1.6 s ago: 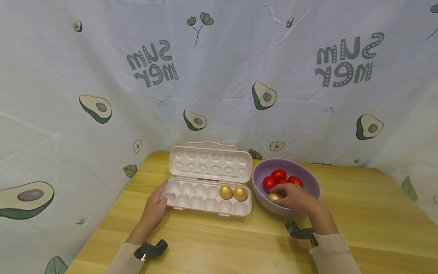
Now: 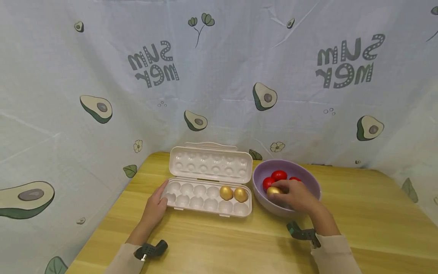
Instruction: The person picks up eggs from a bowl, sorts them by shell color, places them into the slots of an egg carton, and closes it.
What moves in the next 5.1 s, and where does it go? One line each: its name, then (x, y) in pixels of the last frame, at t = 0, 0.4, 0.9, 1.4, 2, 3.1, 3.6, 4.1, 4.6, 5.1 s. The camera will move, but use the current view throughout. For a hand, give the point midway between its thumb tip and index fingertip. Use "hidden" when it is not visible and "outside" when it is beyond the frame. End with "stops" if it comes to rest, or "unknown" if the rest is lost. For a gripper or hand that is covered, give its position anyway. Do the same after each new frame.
gold egg: (274, 192) (272, 185) (270, 180) (265, 178) (259, 179) (247, 182) (245, 184) (241, 184) (232, 184) (224, 179)
right hand: (279, 194) (279, 187) (277, 181) (273, 178) (267, 179) (254, 183) (251, 184) (250, 185) (239, 185) (231, 179)

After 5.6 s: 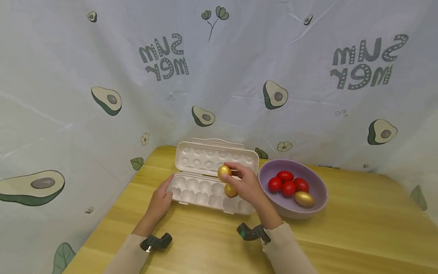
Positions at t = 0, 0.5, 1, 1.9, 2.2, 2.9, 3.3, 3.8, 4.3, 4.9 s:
gold egg: (224, 172) (224, 170) (223, 172) (220, 178) (218, 180) (218, 184) (218, 184) (217, 187) stops
right hand: (231, 171) (231, 168) (230, 172) (226, 178) (224, 181) (223, 185) (222, 183) (223, 185) (224, 184) (236, 172)

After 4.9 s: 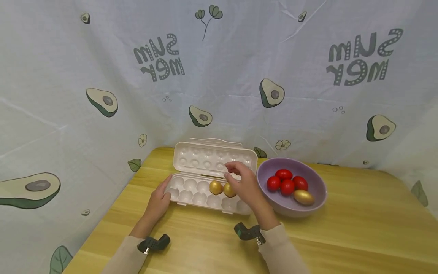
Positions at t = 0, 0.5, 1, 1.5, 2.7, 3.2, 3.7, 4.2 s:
right hand: (233, 171) (247, 160) (269, 165) (283, 169) (303, 194) (304, 199) (302, 204) (301, 205)

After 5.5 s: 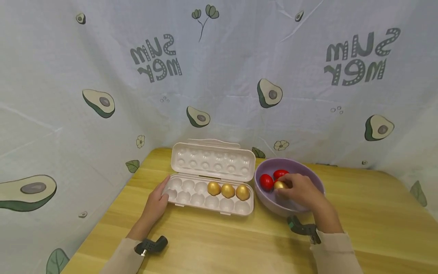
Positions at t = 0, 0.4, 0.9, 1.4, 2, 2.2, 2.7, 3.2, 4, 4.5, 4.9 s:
gold egg: (281, 187) (278, 183) (274, 180) (267, 177) (258, 175) (251, 178) (238, 178) (218, 173) (206, 167) (206, 169) (212, 173)
right hand: (286, 189) (283, 186) (279, 181) (273, 178) (264, 177) (256, 178) (243, 179) (223, 174) (213, 166) (214, 168) (218, 172)

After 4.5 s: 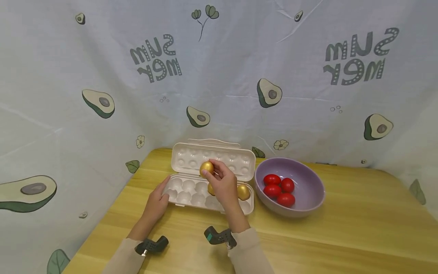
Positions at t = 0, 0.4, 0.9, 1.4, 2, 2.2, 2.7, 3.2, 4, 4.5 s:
gold egg: (207, 169) (212, 172) (206, 177) (203, 181) (201, 183) stops
right hand: (214, 168) (218, 172) (211, 176) (207, 180) (205, 183) (205, 184) (207, 186) (206, 185) (213, 178) (220, 168)

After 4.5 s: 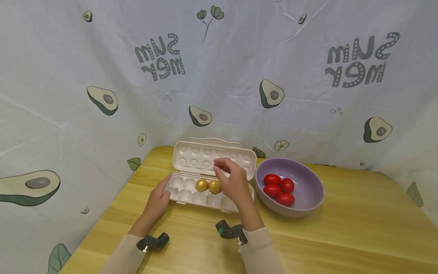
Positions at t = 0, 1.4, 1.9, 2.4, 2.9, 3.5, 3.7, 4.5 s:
right hand: (222, 166) (273, 162) (280, 166) (283, 168) (280, 179) (276, 188) stops

